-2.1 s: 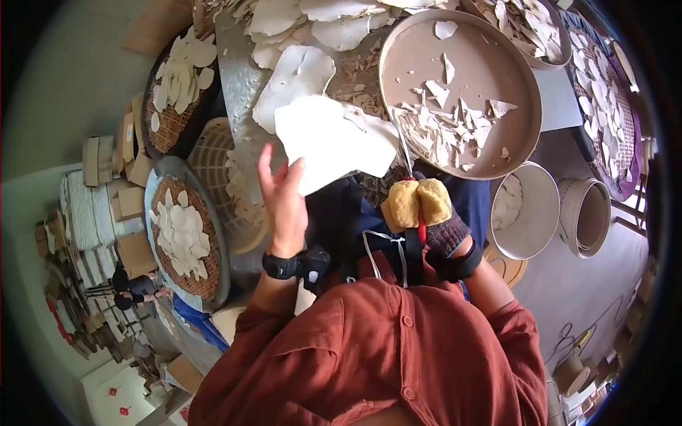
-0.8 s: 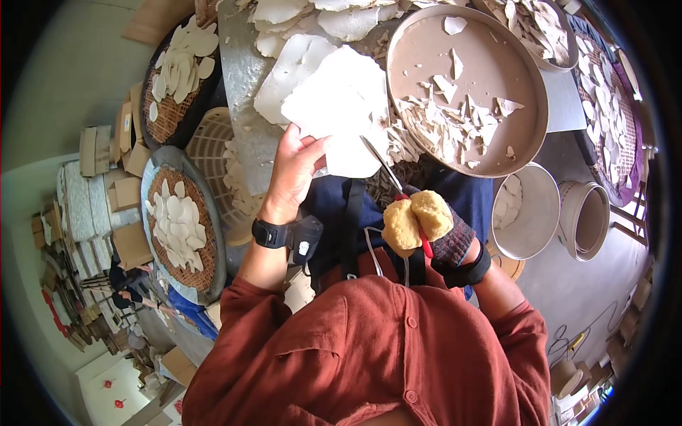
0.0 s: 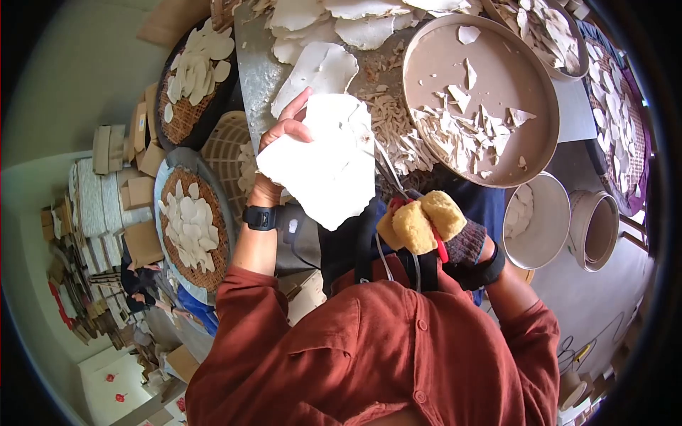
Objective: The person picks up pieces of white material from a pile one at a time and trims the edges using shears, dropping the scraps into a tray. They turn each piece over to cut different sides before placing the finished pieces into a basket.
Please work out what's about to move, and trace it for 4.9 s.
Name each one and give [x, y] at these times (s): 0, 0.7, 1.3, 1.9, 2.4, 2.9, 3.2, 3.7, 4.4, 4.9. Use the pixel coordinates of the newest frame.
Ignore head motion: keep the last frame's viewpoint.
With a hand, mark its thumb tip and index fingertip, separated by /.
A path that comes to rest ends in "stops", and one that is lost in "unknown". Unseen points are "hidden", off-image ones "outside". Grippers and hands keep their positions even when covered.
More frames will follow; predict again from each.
shears with padded red handles: [407, 200] [407, 186] [416, 176] [420, 176] [422, 182] [431, 179] [414, 184] [412, 186] [410, 188] [416, 192]
notched white slice: [323, 160] [332, 151] [350, 141] [358, 151] [357, 159] [365, 165] [340, 137] [339, 127] [349, 134] [323, 143]
left hand: [309, 145]/[310, 142] [325, 128]/[328, 125] [340, 178]/[327, 158] [341, 186]/[314, 148] [337, 190]/[315, 151] [334, 193]/[321, 141] [309, 159]/[308, 148] [348, 144]/[343, 127] [354, 153]/[356, 137] [334, 145]/[338, 133]
right hand: [410, 232]/[397, 216] [406, 214]/[398, 204] [418, 197]/[407, 187] [415, 193]/[404, 188] [415, 203]/[409, 195] [431, 196]/[420, 187] [411, 200]/[404, 188] [404, 206]/[398, 194] [401, 213]/[397, 199] [424, 207]/[408, 199]

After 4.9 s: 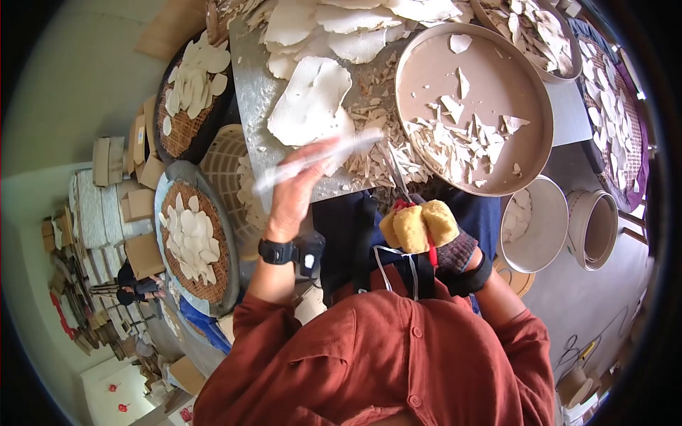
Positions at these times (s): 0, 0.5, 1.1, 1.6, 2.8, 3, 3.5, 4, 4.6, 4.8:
shears with padded red handles: [410, 204] [404, 218] [409, 216] [424, 188] [431, 208] [415, 215] [404, 226] [398, 214] [397, 220] [397, 232]
notched white slice: [318, 160] [326, 168] [332, 168] [368, 179] [213, 115] [148, 95] hidden hidden hidden hidden
small pointed white fragment: hidden hidden hidden hidden hidden hidden [350, 103] [359, 145] [336, 166] hidden
left hand: [329, 162]/[332, 150] [334, 171]/[327, 160] [332, 165]/[324, 143] [354, 196]/[353, 173] [185, 139]/[198, 129] [230, 130]/[237, 122] [372, 123]/[364, 123] [340, 155]/[339, 147] [323, 166]/[322, 159] [228, 166]/[218, 158]
right hand: [418, 219]/[403, 212] [401, 247]/[388, 232] [418, 231]/[401, 229] [416, 204]/[407, 196] [441, 215]/[428, 209] [416, 229]/[406, 216] [393, 245]/[389, 229] [405, 223]/[396, 212] [391, 255]/[394, 230] [395, 261]/[396, 237]

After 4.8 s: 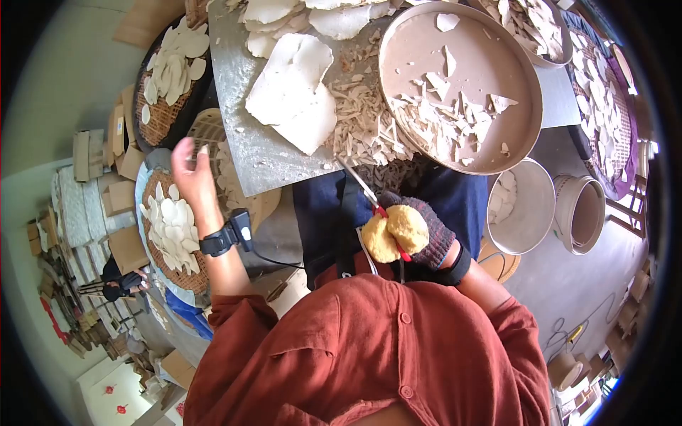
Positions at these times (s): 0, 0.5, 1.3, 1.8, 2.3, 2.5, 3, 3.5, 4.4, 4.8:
shears with padded red handles: [382, 211] [367, 219] [340, 171] [348, 176] [334, 135] [351, 168] [371, 198] [371, 202] [369, 247] [378, 226]
oblong white slice: [290, 78] [296, 72] [302, 98] [280, 95] [260, 72] [251, 53] [286, 43] stops
broad rounded white slice: [310, 125] [310, 125] [310, 125] [310, 125] [310, 125] [310, 125] [310, 125] [310, 125] [327, 119] [282, 107]
tiny white chip: hidden hidden hidden hidden hidden hidden [255, 155] [324, 175] hidden hidden
left hand: [205, 148]/[195, 140] [313, 109]/[264, 79] [270, 108]/[262, 102] [235, 105]/[242, 106] [229, 96]/[231, 89] [219, 82]/[220, 72] [248, 155]/[247, 148] [319, 177]/[321, 172] [319, 158]/[339, 120] [269, 125]/[270, 111]
right hand: [381, 241]/[381, 216] [374, 245]/[362, 220] [349, 192]/[336, 186] [359, 213]/[344, 194] [325, 163]/[326, 155] [348, 192]/[344, 185] [369, 229]/[367, 218] [370, 218]/[365, 214] [377, 259]/[364, 235] [381, 233]/[381, 223]

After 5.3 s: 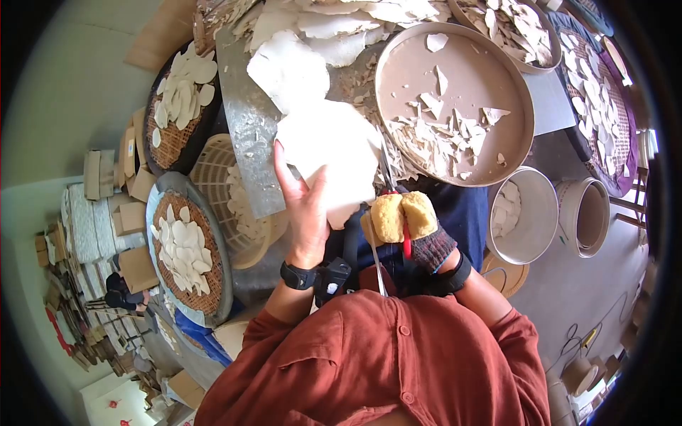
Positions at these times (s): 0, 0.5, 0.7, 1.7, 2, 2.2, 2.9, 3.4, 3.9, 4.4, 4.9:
shears with padded red handles: [394, 194] [395, 193] [402, 190] [409, 190] [403, 194] [400, 195] [402, 190] [408, 187] [395, 188] [399, 185] [396, 190]
broad rounded white slice: [330, 158] [327, 155] [333, 151] [345, 155] [337, 159] [335, 160] [346, 173] [349, 180] [324, 156] [330, 154] [330, 164]
left hand: [325, 169]/[282, 142] [324, 164]/[289, 133] [332, 162]/[295, 129] [345, 166]/[296, 133] [335, 167]/[297, 133] [337, 167]/[304, 129] [343, 180]/[315, 137] [343, 191]/[323, 137] [336, 178]/[341, 170] [335, 175]/[336, 163] [333, 181]/[335, 166]
right hand: [404, 200]/[388, 198] [401, 207]/[383, 206] [414, 193]/[392, 202] [414, 201]/[400, 196] [404, 209]/[391, 203] [404, 206]/[392, 201] [394, 214]/[387, 207] [407, 202]/[396, 199] [388, 211]/[384, 196] [394, 205]/[388, 196] [386, 210]/[383, 199]

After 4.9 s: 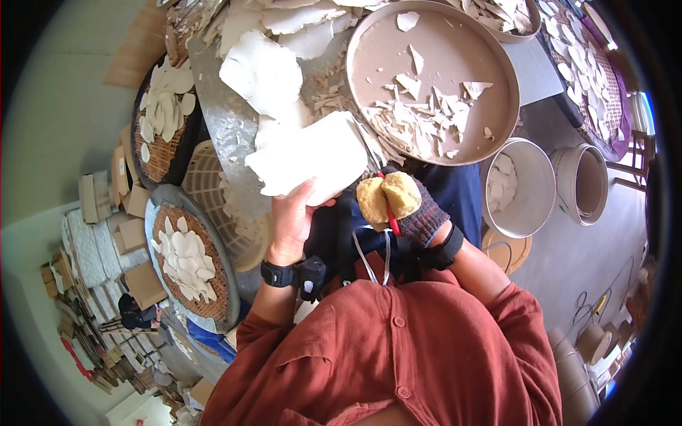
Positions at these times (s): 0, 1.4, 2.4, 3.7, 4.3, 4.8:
broad rounded white slice: [310, 159] [331, 176] [298, 155] [299, 155] [304, 162] [117, 144]
left hand: [313, 176]/[314, 161] [314, 197]/[292, 157] [279, 172]/[250, 154] [287, 166]/[258, 142] [289, 162]/[272, 132] [166, 150]/[164, 142]
right hand: [372, 199]/[368, 188] [383, 189]/[374, 181] [380, 195]/[370, 196] [369, 203]/[362, 195] [372, 203]/[365, 196] [380, 198]/[369, 193]

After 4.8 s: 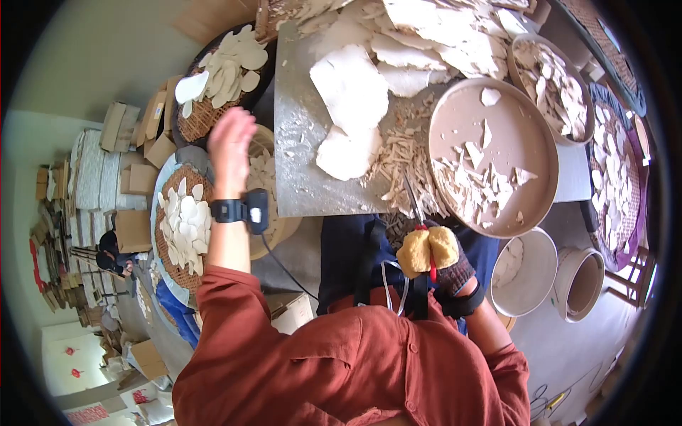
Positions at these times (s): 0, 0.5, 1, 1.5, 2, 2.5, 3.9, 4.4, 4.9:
shears with padded red handles: [423, 228] [415, 238] [431, 225] [433, 227] [431, 229] [428, 238] [443, 224] [442, 222] [453, 225]
oblong white slice: [350, 87] [347, 88] [371, 161] [388, 177] [386, 184] [355, 192] [389, 196] [385, 179] [399, 177]
left hand: [241, 118]/[238, 109] [333, 104]/[331, 99] [340, 177]/[342, 163] [373, 192]/[366, 169] [372, 195]/[365, 168] [334, 183]/[338, 178] [365, 222]/[358, 190] [352, 203]/[323, 175] [371, 198]/[345, 156]
right hand: [423, 242]/[414, 235] [409, 253]/[406, 239] [440, 236]/[420, 236] [435, 241]/[426, 230] [425, 248]/[420, 232] [438, 245]/[424, 240] [451, 229]/[439, 224] [446, 232]/[428, 230] [454, 234]/[438, 232]

